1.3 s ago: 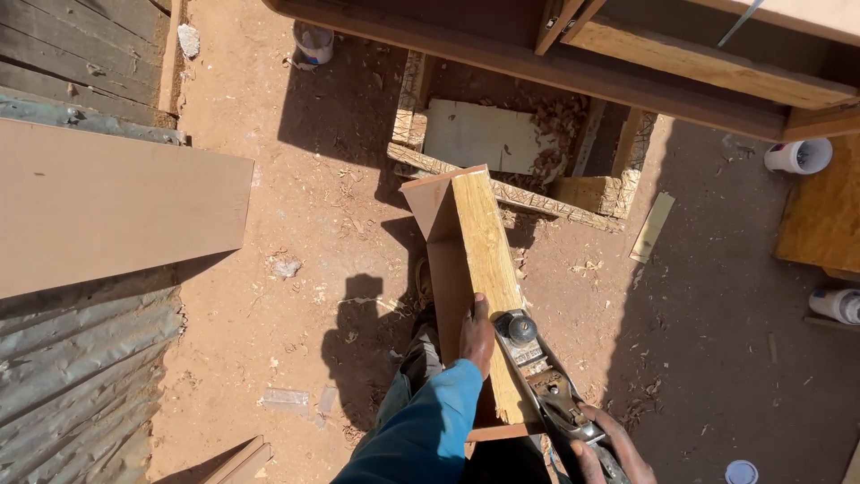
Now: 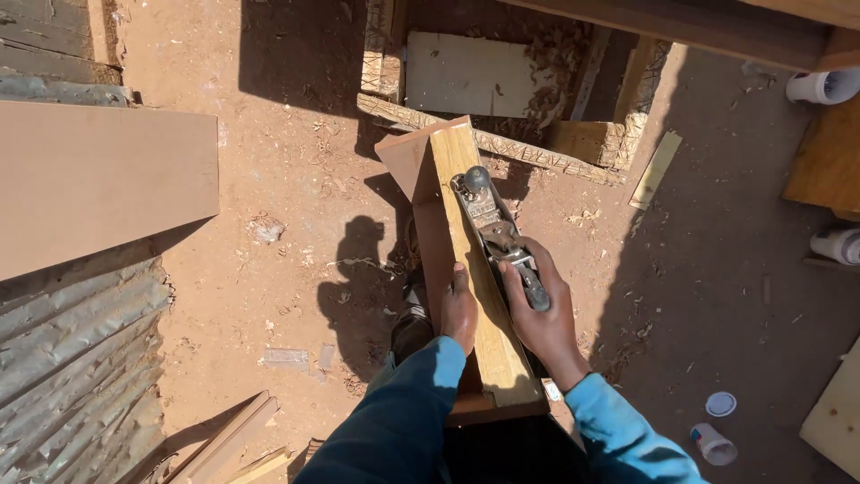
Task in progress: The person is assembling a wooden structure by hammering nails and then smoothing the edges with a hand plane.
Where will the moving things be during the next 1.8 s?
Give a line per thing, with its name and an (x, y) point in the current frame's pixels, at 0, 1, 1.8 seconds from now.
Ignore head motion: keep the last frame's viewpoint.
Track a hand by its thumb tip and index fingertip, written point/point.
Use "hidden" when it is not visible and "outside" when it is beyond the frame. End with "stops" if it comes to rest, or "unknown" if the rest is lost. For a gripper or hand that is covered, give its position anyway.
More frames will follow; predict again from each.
metal hand plane: (500, 246) (499, 231) (495, 222)
right hand: (504, 271)/(513, 243) (510, 262)/(520, 234) (500, 227)/(505, 203)

